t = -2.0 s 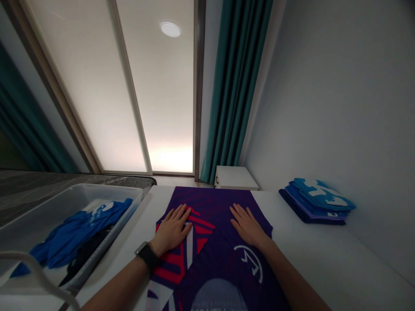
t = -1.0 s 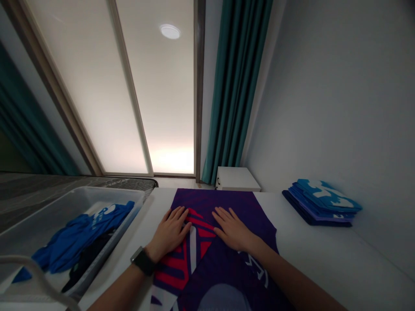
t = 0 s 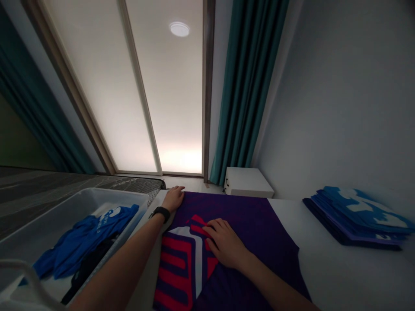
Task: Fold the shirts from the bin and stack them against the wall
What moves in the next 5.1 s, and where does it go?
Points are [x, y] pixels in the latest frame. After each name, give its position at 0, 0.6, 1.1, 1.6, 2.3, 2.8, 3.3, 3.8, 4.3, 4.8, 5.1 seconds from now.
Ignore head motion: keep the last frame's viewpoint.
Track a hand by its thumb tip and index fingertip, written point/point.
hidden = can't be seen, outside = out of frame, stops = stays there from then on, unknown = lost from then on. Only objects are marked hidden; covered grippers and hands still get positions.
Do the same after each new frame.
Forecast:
left hand: [183, 192]/[185, 189] [185, 190]/[185, 193] [186, 189]/[187, 193] [195, 217]/[195, 224] [198, 210]/[201, 211] [230, 218]/[233, 222] [230, 223]/[233, 227] [230, 223]/[233, 228] [230, 223]/[234, 228] [232, 224]/[235, 228] [214, 200]/[216, 202]
right hand: [208, 239]/[201, 230] [208, 239]/[201, 231] [208, 240]/[201, 231] [210, 240]/[202, 232] [212, 233]/[207, 232] [243, 217]/[241, 220] [259, 197]/[255, 196] [265, 196]/[262, 197] [262, 200]/[261, 203] [258, 232]/[257, 236] [259, 234]/[257, 238]

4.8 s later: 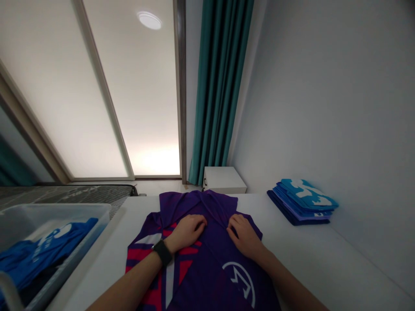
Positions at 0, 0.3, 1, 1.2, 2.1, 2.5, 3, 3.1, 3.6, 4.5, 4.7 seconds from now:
left hand: [205, 224]/[208, 228] [187, 203]/[190, 205] [162, 194]/[160, 196] [163, 194]/[163, 194] [169, 199]/[167, 198] [178, 205]/[176, 203] [167, 189]/[169, 189] [169, 186]/[169, 186] [180, 190]/[178, 195] [174, 194]/[169, 197] [166, 188]/[163, 191]
right hand: [229, 228]/[229, 231] [230, 229]/[229, 233] [230, 230]/[229, 233] [230, 230]/[229, 234] [229, 231]/[228, 234] [215, 217]/[213, 220] [209, 216]/[207, 219] [209, 216]/[206, 219] [229, 203]/[225, 203] [237, 199]/[235, 197] [238, 200]/[236, 198]

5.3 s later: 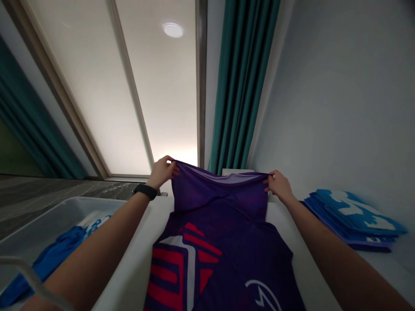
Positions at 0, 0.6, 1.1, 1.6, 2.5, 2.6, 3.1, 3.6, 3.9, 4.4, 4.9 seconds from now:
purple shirt with red and white pattern: [220, 246] [220, 244] [221, 243] [221, 251] [220, 264] [219, 265] [218, 265] [219, 267] [217, 266] [220, 266] [219, 263]
left hand: [176, 164]/[177, 164] [173, 156]/[173, 157] [175, 156]/[174, 155] [166, 179]/[165, 180] [162, 206]/[164, 207] [162, 208]/[164, 209] [157, 210]/[159, 209] [161, 218]/[163, 219] [160, 220]/[161, 221] [161, 214]/[161, 212] [159, 209]/[163, 210]
right hand: [269, 178]/[267, 176] [275, 179]/[275, 176] [273, 183]/[274, 180] [268, 189]/[268, 188] [269, 209]/[266, 208] [270, 211]/[266, 210] [273, 214]/[269, 213] [275, 228]/[269, 224] [275, 228]/[270, 224] [274, 224]/[270, 218] [228, 225]/[224, 224]

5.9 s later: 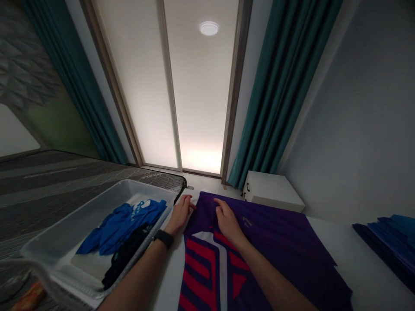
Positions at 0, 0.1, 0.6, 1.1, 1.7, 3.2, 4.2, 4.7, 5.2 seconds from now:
left hand: [188, 198]/[193, 198] [189, 197]/[193, 198] [198, 190]/[198, 189] [203, 191]/[202, 192] [201, 192]/[201, 193] [202, 189]/[205, 189] [242, 235]/[240, 236] [287, 247]/[284, 248] [313, 257]/[311, 254]
right hand: [217, 207]/[211, 199] [220, 204]/[215, 196] [202, 230]/[194, 215] [192, 242]/[188, 227] [206, 223]/[202, 211] unknown

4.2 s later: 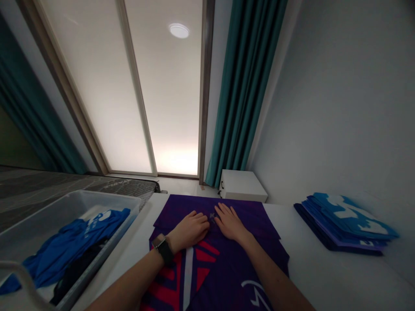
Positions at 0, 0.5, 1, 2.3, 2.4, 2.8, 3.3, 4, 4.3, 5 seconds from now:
purple shirt with red and white pattern: [217, 257] [217, 256] [213, 252] [210, 250] [211, 249] [211, 251] [213, 252] [213, 258] [215, 258] [216, 253]
left hand: [208, 230]/[206, 232] [244, 233]/[242, 234] [264, 237]/[262, 235] [262, 237]/[262, 236] [261, 237]/[262, 237] [261, 237]/[261, 236] [245, 214]/[249, 208] [203, 209]/[201, 200] [182, 206]/[181, 197] [173, 196]/[175, 196]
right hand: [216, 218]/[215, 207] [256, 223]/[250, 212] [276, 229]/[271, 221] [268, 209]/[265, 211] [265, 205]/[263, 208] [261, 204]/[263, 206] [253, 213]/[250, 204] [249, 218]/[248, 207] [249, 219]/[249, 207] [259, 204]/[257, 203]

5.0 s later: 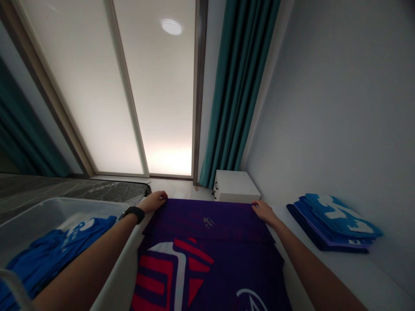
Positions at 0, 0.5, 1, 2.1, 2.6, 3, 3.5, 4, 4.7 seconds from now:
purple shirt with red and white pattern: [210, 259] [210, 259] [210, 259] [213, 269] [215, 301] [215, 306] [212, 302] [215, 310] [214, 306]
left hand: [164, 200]/[167, 200] [163, 199]/[165, 197] [162, 200]/[163, 201] [160, 197]/[157, 196] [139, 244]/[138, 241] [131, 278]/[129, 281] [132, 274]/[131, 268] [126, 270]/[131, 271] [110, 270]/[129, 263]
right hand: [253, 206]/[251, 204] [253, 204]/[250, 202] [256, 207]/[253, 208] [271, 212]/[269, 210] [290, 252]/[288, 252] [300, 280]/[294, 284] [292, 285]/[284, 271] [230, 284]/[222, 283] [152, 258]/[151, 264]

